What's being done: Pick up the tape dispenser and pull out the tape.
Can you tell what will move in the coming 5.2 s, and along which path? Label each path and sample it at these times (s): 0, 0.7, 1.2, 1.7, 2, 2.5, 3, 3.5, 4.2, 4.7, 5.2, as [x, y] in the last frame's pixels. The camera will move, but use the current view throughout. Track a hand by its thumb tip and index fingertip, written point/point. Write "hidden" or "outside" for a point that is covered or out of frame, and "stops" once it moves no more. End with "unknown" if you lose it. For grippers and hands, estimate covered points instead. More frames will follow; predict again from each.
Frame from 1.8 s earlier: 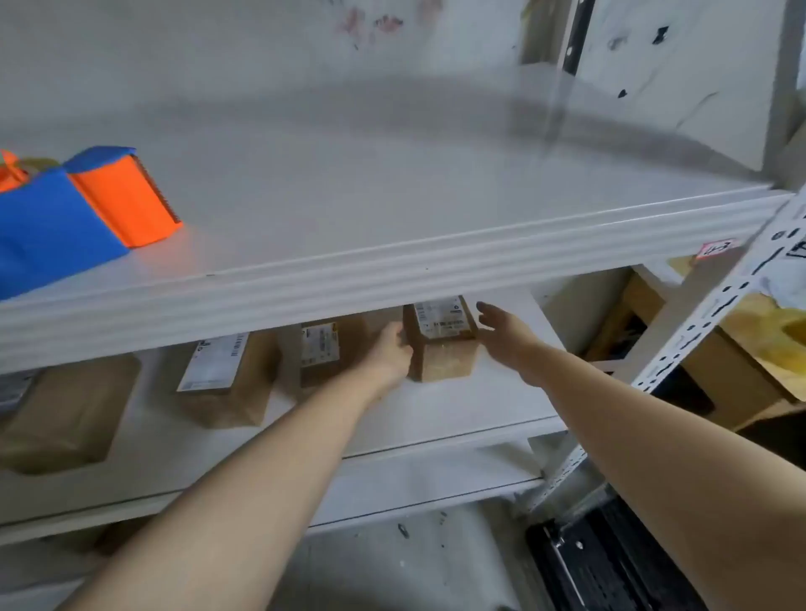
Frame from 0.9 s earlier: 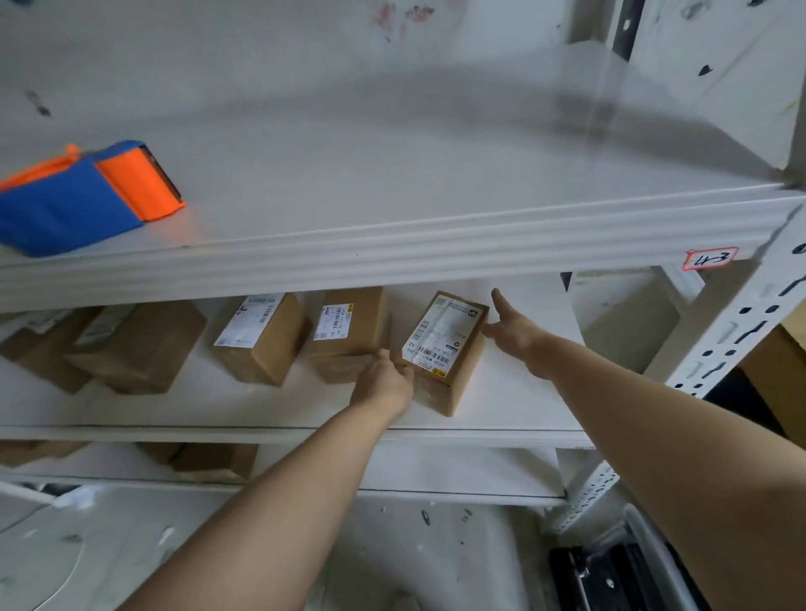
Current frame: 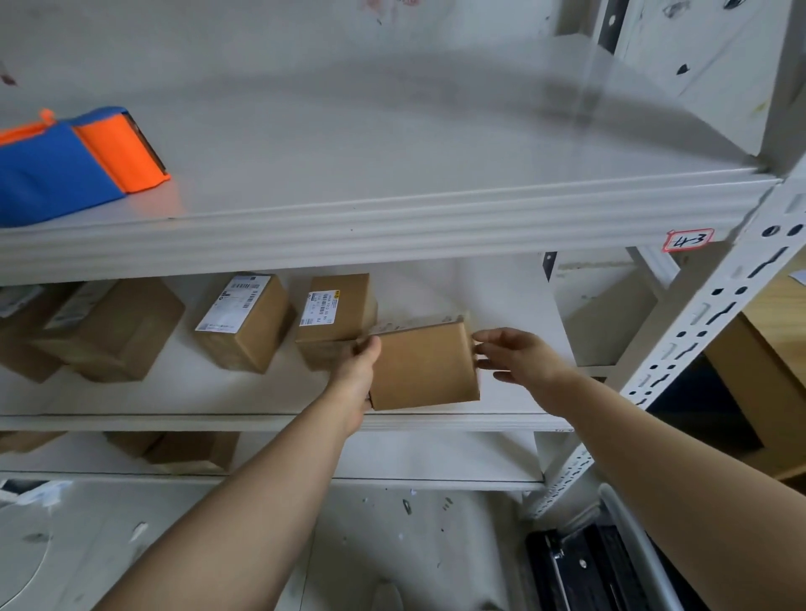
blue and orange tape dispenser: [69, 166] [69, 166] [69, 166] [69, 166] [69, 166] [69, 166] [48, 171] [106, 173] [125, 365] [252, 492] [293, 453]
cardboard box with large white label: [423, 365] [429, 351] [431, 360] [437, 341] stops
left hand: [381, 337]/[380, 344] [393, 330]/[408, 348] [414, 327]/[404, 324] [414, 319]/[401, 289] [405, 307]/[395, 308] [341, 295]/[354, 292] outside [43, 232]/[12, 149] [63, 441]/[48, 339] [191, 565]/[211, 474] [251, 513]/[267, 440]
right hand: [477, 346]/[471, 341] [471, 343]/[456, 330] [450, 351]/[472, 326] [470, 329]/[467, 299] [457, 319]/[473, 306] [397, 310]/[377, 305] [192, 282]/[140, 290] [226, 302]/[181, 307] [270, 370]/[233, 367] [328, 479]/[310, 503] [378, 433]/[374, 448]

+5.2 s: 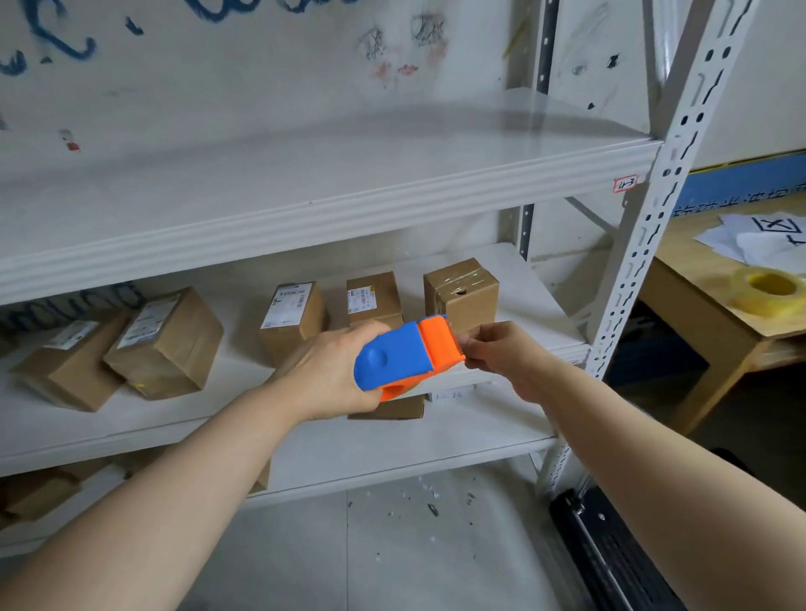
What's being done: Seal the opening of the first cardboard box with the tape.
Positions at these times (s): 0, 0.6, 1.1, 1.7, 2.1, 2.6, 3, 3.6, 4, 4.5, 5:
blue and orange tape dispenser: [403, 358] [393, 298] [420, 278] [426, 277] [424, 287] [421, 293] [413, 295] [386, 307] [392, 321] [401, 328] [429, 292]
cardboard box with large white label: [461, 299] [461, 299] [461, 299] [461, 299] [461, 299] [465, 303] [461, 311] [458, 312] [458, 312] [451, 314] [456, 327]
left hand: [391, 389]/[394, 338] [393, 317]/[399, 282] [428, 291]/[427, 265] [430, 289]/[434, 263] [429, 298]/[428, 270] [417, 308]/[422, 275] [411, 306]/[413, 273] [377, 324]/[389, 282] [382, 339]/[393, 305] [393, 345]/[402, 308] [430, 303]/[423, 263]
right hand: [456, 340]/[457, 349] [503, 264]/[501, 271] [503, 260]/[502, 269] [502, 269]/[501, 279] [492, 280]/[489, 284] [483, 284]/[467, 236] [465, 306]/[432, 256] [468, 308]/[435, 264] [467, 308]/[435, 262] [461, 316]/[428, 268] [472, 322]/[453, 270]

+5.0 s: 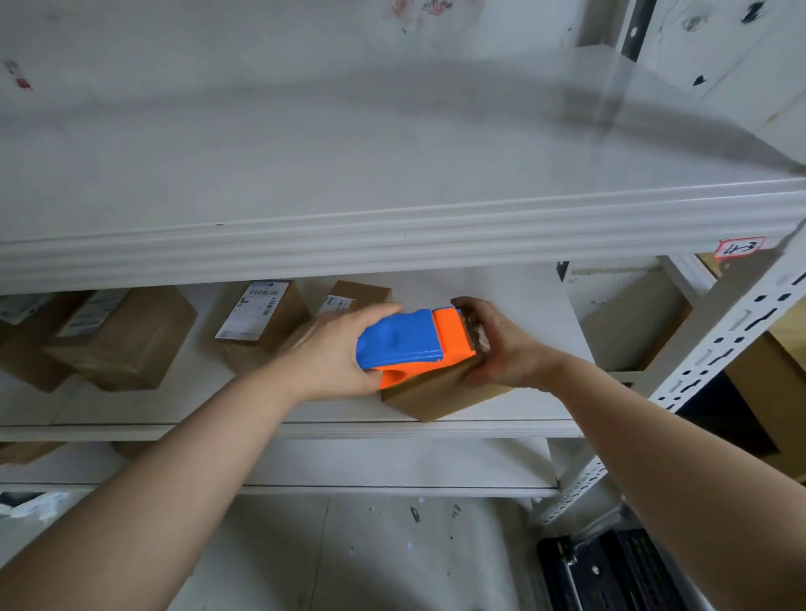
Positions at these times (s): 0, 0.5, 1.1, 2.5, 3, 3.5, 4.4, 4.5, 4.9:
blue and orange tape dispenser: [409, 345] [418, 344] [355, 361] [362, 381] [321, 386] [301, 359] [342, 369] [347, 370] [351, 374]
cardboard box with large white label: [448, 378] [464, 379] [472, 375] [473, 372] [497, 371] [482, 353] [467, 370] stops
left hand: [400, 375]/[407, 305] [368, 363]/[401, 296] [309, 384]/[350, 332] [326, 405]/[352, 353] [281, 417]/[296, 338] [256, 386]/[284, 327] [297, 387]/[332, 338] [301, 389]/[337, 338] [307, 393]/[339, 342]
right hand: [467, 384]/[456, 304] [493, 391]/[481, 309] [508, 394]/[489, 316] [431, 394]/[421, 321] [467, 395]/[451, 324] [489, 379]/[485, 301] [489, 407]/[482, 326] [487, 401]/[498, 312] [439, 428]/[427, 336]

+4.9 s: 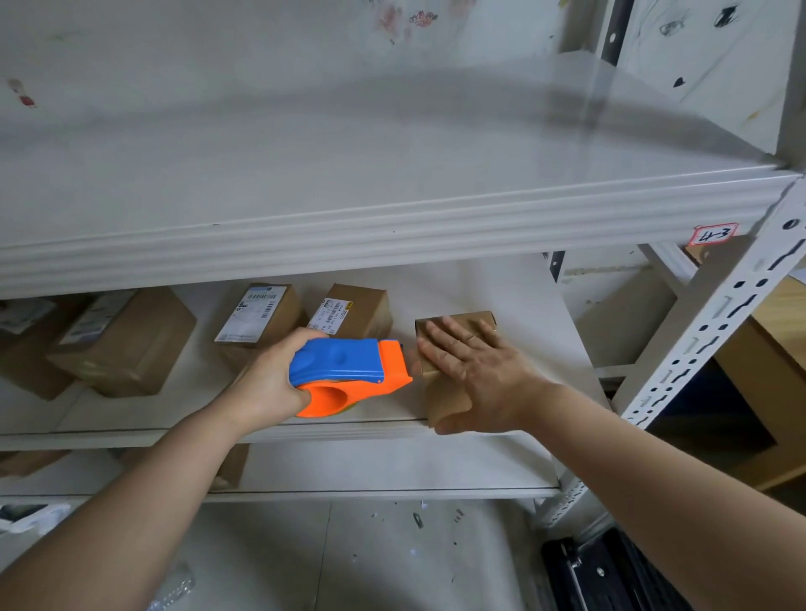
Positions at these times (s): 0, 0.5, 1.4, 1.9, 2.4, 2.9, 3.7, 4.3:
blue and orange tape dispenser: [345, 373] [355, 347] [296, 356] [313, 377] [322, 380] [318, 358] [299, 344] [317, 367]
cardboard box with large white label: [457, 365] [427, 369] [444, 379] [439, 381] [443, 376] [418, 367] [433, 373] [430, 376]
left hand: [303, 393]/[333, 342] [307, 369]/[337, 311] [245, 381]/[279, 322] [269, 393]/[295, 350] [281, 393]/[304, 346] [268, 376]/[290, 320] [251, 360]/[273, 301] [268, 379]/[280, 336]
right hand: [432, 423]/[418, 333] [448, 383]/[437, 298] [459, 397]/[454, 312] [460, 399]/[451, 314] [405, 432]/[391, 346] [403, 386]/[398, 294] [440, 398]/[441, 302] [429, 394]/[429, 300]

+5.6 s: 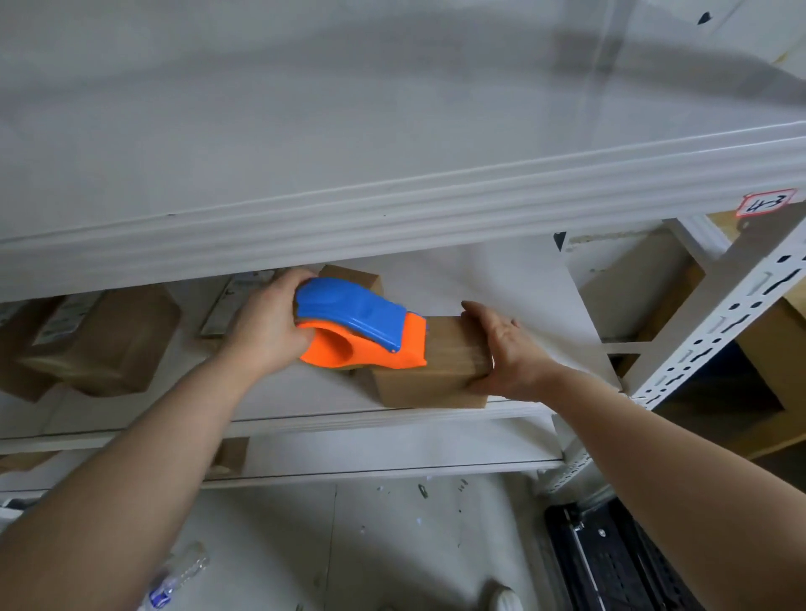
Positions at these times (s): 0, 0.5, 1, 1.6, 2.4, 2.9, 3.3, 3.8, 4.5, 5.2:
blue and orange tape dispenser: [355, 326] [288, 343] [327, 361] [348, 385] [352, 382] [351, 370] [418, 321] [443, 340] [437, 336] [437, 336]
cardboard box with large white label: [436, 365] [436, 361] [446, 358] [488, 354] [492, 352] [493, 352] [546, 350] [553, 357] [527, 355] [529, 365]
left hand: [304, 325]/[320, 280] [238, 351]/[247, 315] [276, 368]/[282, 337] [314, 407]/[330, 330] [304, 392]/[347, 333] [332, 366]/[347, 313] [405, 359]/[397, 295] [419, 377]/[447, 324] [482, 324]/[483, 331] [506, 357]/[495, 360]
right hand: [469, 387]/[467, 302] [471, 387]/[465, 300] [425, 420]/[427, 310] [452, 369]/[423, 311] [463, 373]/[429, 309] [460, 368]/[432, 304] [505, 370]/[486, 293] [519, 374]/[514, 298] [562, 333]/[568, 276] [586, 376]/[600, 358]

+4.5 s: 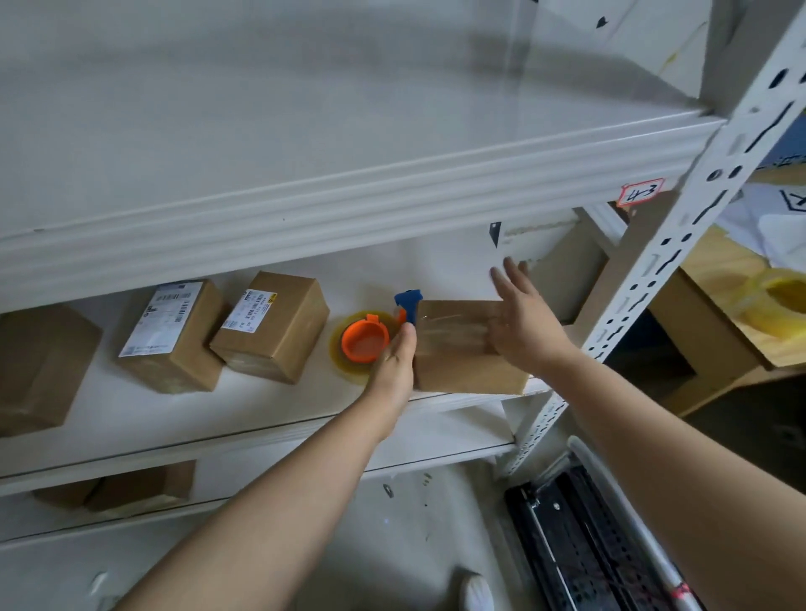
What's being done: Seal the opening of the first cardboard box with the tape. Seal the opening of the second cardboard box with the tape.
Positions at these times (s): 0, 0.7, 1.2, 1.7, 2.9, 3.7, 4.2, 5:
cardboard box with large white label: [469, 346] [471, 355] [465, 346] [470, 339] [480, 317] stops
cardboard box with small white and yellow label: [270, 326] [270, 326] [270, 326] [270, 326] [270, 326] [255, 369] [235, 368] [238, 376]
left hand: [418, 320]/[424, 327] [446, 350]/[437, 355] [409, 347]/[424, 343] [455, 315]/[466, 335] [214, 355]/[220, 330] [228, 370]/[221, 344] [217, 377]/[200, 362] [200, 334]/[206, 313]
right hand: [496, 323]/[499, 267] [520, 362]/[533, 343] [505, 347]/[537, 304] [524, 377]/[511, 346] [342, 350]/[321, 337] [276, 357]/[283, 342] [275, 349]/[281, 354] [256, 356]/[269, 371]

